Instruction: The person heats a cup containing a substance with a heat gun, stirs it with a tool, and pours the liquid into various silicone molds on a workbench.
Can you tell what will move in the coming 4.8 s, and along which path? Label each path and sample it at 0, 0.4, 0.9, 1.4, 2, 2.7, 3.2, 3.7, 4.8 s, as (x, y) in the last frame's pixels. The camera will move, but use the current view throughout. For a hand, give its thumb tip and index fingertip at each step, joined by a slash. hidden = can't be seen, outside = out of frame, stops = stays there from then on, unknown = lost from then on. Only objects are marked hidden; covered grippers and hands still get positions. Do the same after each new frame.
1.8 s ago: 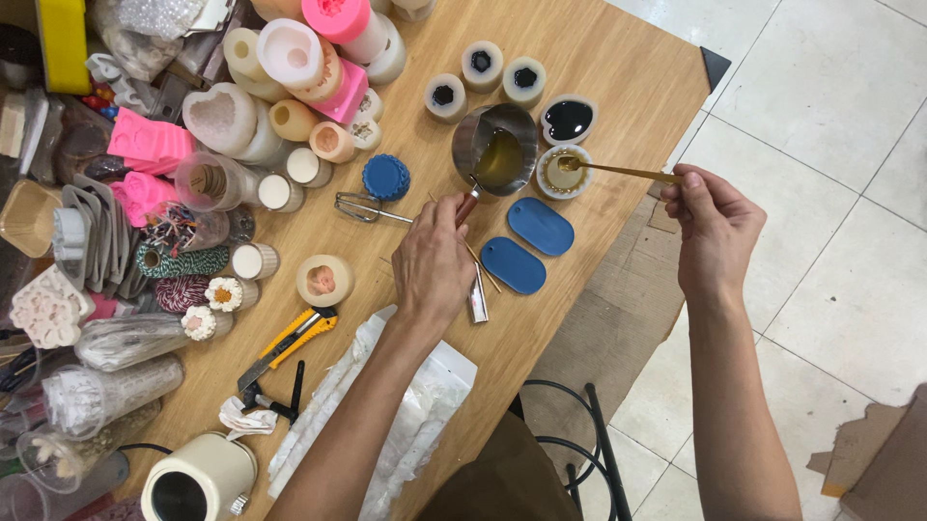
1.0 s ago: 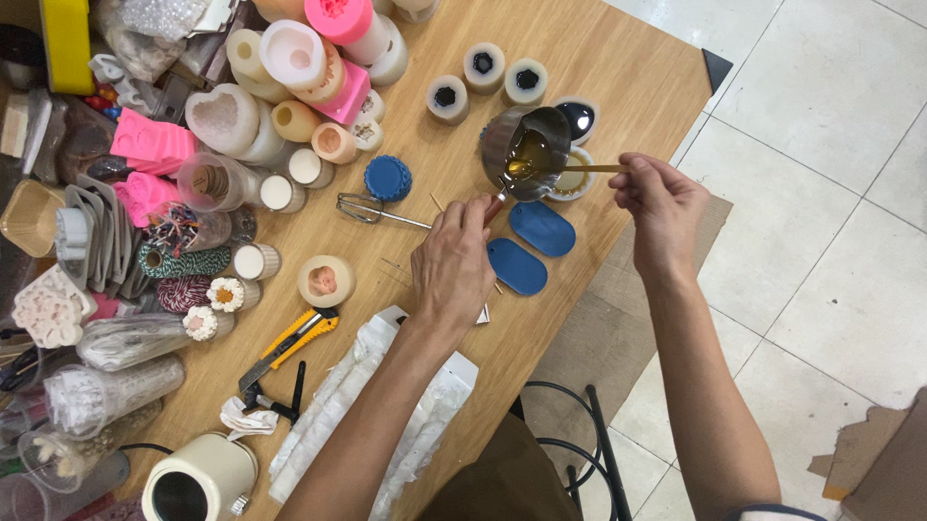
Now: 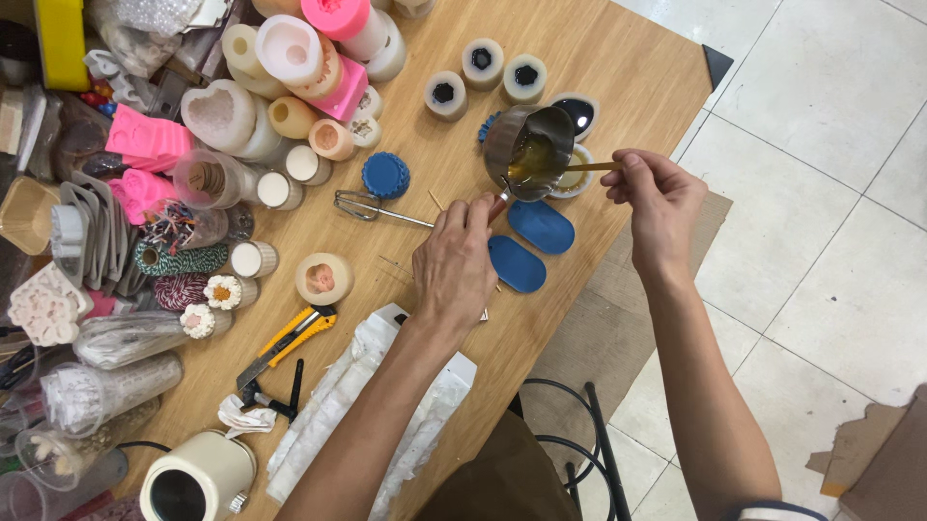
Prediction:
small steel pot with wooden handle: (527, 152) (507, 153) (513, 149) (517, 151) (513, 154) (518, 150) (525, 154) (507, 151) (501, 146)
long gold spoon: (571, 169) (610, 166) (594, 154) (567, 168) (638, 164) (605, 160) (574, 172) (631, 165) (636, 154)
left hand: (487, 232)/(488, 200) (470, 235)/(470, 204) (474, 232)/(475, 202) (479, 232)/(479, 200) (476, 235)/(475, 204) (480, 234)/(480, 203) (484, 235)/(485, 203) (469, 232)/(470, 202) (468, 229)/(466, 202)
right hand: (631, 154)/(613, 154) (682, 164)/(666, 162) (671, 164)/(656, 160) (634, 158)/(616, 158) (717, 174)/(699, 168) (686, 162)/(669, 155) (644, 159)/(625, 161) (708, 163)/(688, 162) (718, 161)/(701, 158)

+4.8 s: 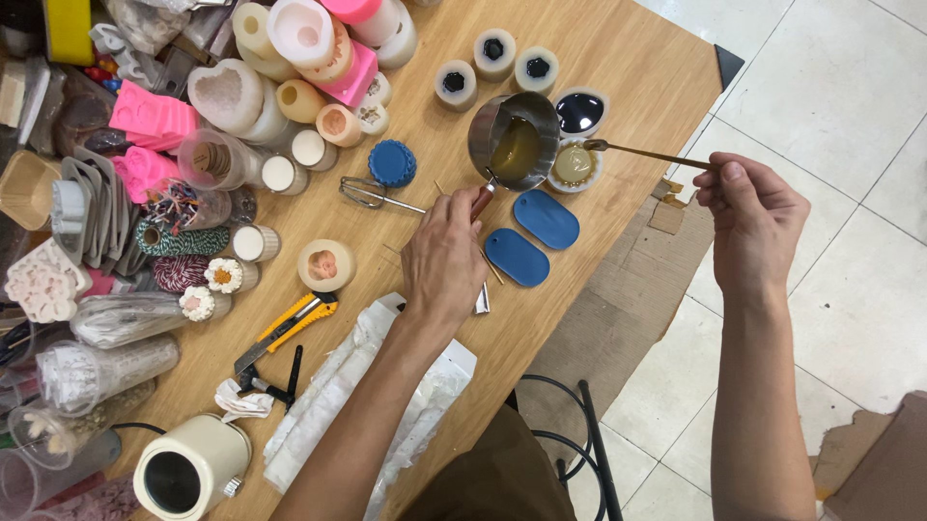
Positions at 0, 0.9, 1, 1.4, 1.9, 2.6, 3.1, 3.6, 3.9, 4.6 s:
small steel pot with wooden handle: (513, 140) (501, 144) (473, 162) (348, 336) outside outside outside outside outside outside
long gold spoon: (646, 153) (570, 138) (532, 164) (384, 318) (129, 518) outside outside outside outside outside
crumpled white tissue: (242, 401) (242, 401) (242, 401) (242, 401) (244, 427) (191, 518) outside outside (201, 478) hidden
left hand: (475, 223)/(475, 196) (455, 239)/(450, 212) (424, 264)/(421, 239) (288, 490)/(287, 462) outside outside outside outside outside outside
right hand: (727, 163)/(711, 159) (649, 130)/(628, 126) (598, 149)/(579, 151) (368, 339)/(359, 314) (264, 409)/(253, 388) (200, 493)/(184, 491) outside outside (206, 467)/(194, 465) (258, 436)/(255, 434)

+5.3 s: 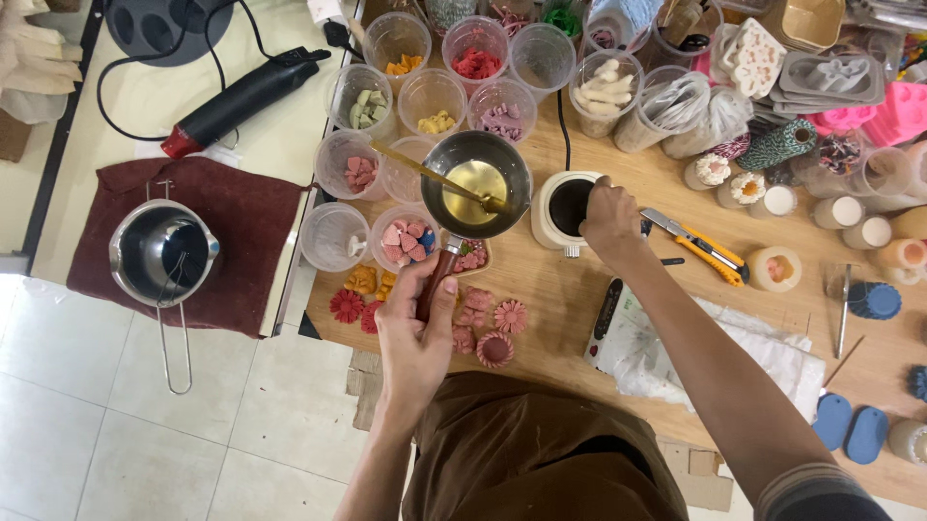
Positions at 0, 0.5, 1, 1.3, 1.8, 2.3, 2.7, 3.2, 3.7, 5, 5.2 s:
small steel pot with wooden handle: (475, 184) (516, 187) (587, 208) (590, 209) stops
long gold spoon: (435, 177) (479, 179) (563, 193) (571, 192) stops
crumpled white tissue: hidden hidden (711, 218) (711, 218) (711, 218) (697, 212) (700, 205) (583, 291) (582, 312) stops
left hand: (450, 280)/(446, 260) (484, 282)/(481, 263) (554, 261)/(552, 251) (558, 257)/(553, 244) (509, 293)/(504, 284) (504, 307)/(498, 291) (551, 291)/(548, 276) (591, 313)/(599, 307) (536, 360)/(534, 339) (489, 306)/(483, 277) (504, 305)/(496, 275)
right hand: (589, 225)/(603, 200) (614, 204)/(624, 185) (721, 269)/(725, 260) (710, 313)/(718, 316) (773, 314)/(774, 307) (701, 221)/(721, 224) (717, 228)/(721, 226) (605, 325)/(607, 317) (628, 331)/(637, 313) (749, 361)/(760, 355) (779, 363)/(788, 359)

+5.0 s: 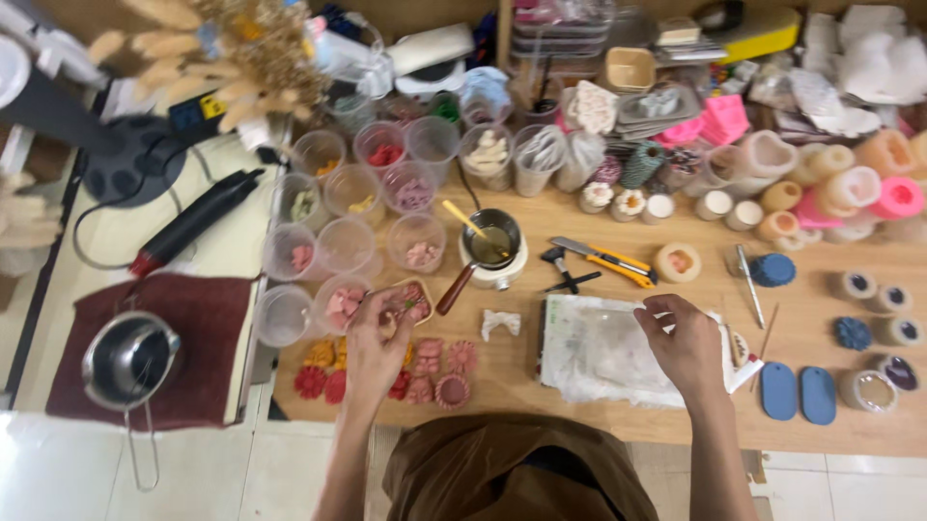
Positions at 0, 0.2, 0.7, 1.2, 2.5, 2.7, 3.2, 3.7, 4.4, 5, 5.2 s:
small steel pot with wooden handle: (490, 240) (490, 240) (490, 240) (490, 240) (490, 240) (490, 240) (490, 240) (490, 240) (462, 236) (578, 208) (617, 201)
long gold spoon: (472, 227) (472, 227) (472, 227) (472, 227) (472, 227) (472, 227) (472, 227) (472, 227) (453, 220) (571, 188) (613, 181)
pale pinkish-white round silicone mold: (856, 187) (856, 187) (856, 187) (856, 187) (918, 142) (770, 186) (705, 213) stops
peach round silicone flower mold: (837, 201) (837, 201) (837, 201) (837, 201) (837, 201) (837, 201) (837, 201) (827, 191) (759, 247) (679, 327) (658, 323)
left hand: (411, 313)/(400, 290) (421, 308)/(409, 285) (422, 296)/(412, 276) (429, 286)/(423, 265) (458, 283)/(453, 262) (463, 282)/(456, 261) (460, 282)/(455, 261) (474, 277)/(471, 255) (450, 280)/(431, 272) (546, 247)/(537, 247) (580, 245)/(572, 240)
right hand: (640, 313)/(649, 308) (666, 310)/(674, 306) (720, 260)/(734, 250) (745, 227)/(762, 209) (899, 185)/(913, 178) (778, 212)/(781, 203) (732, 226)/(736, 227) (805, 207)/(861, 168) (731, 274)/(774, 232) (652, 357)/(679, 304) (625, 357)/(655, 301)

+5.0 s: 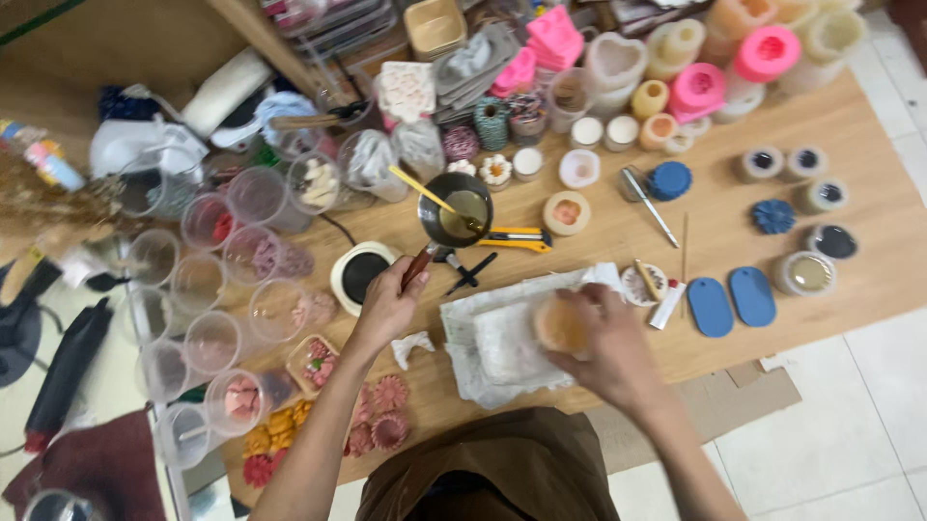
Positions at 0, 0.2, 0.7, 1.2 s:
small steel pot with wooden handle: (455, 210) (484, 196) (297, 300) outside
long gold spoon: (433, 198) (465, 182) (273, 295) outside
peach round silicone flower mold: (563, 324) (538, 330) (568, 347) hidden
left hand: (424, 272)/(420, 272) (449, 265)/(445, 258) (299, 391)/(295, 371) outside
right hand: (552, 357)/(564, 293) (526, 366)/(538, 300) (463, 351)/(459, 314) outside

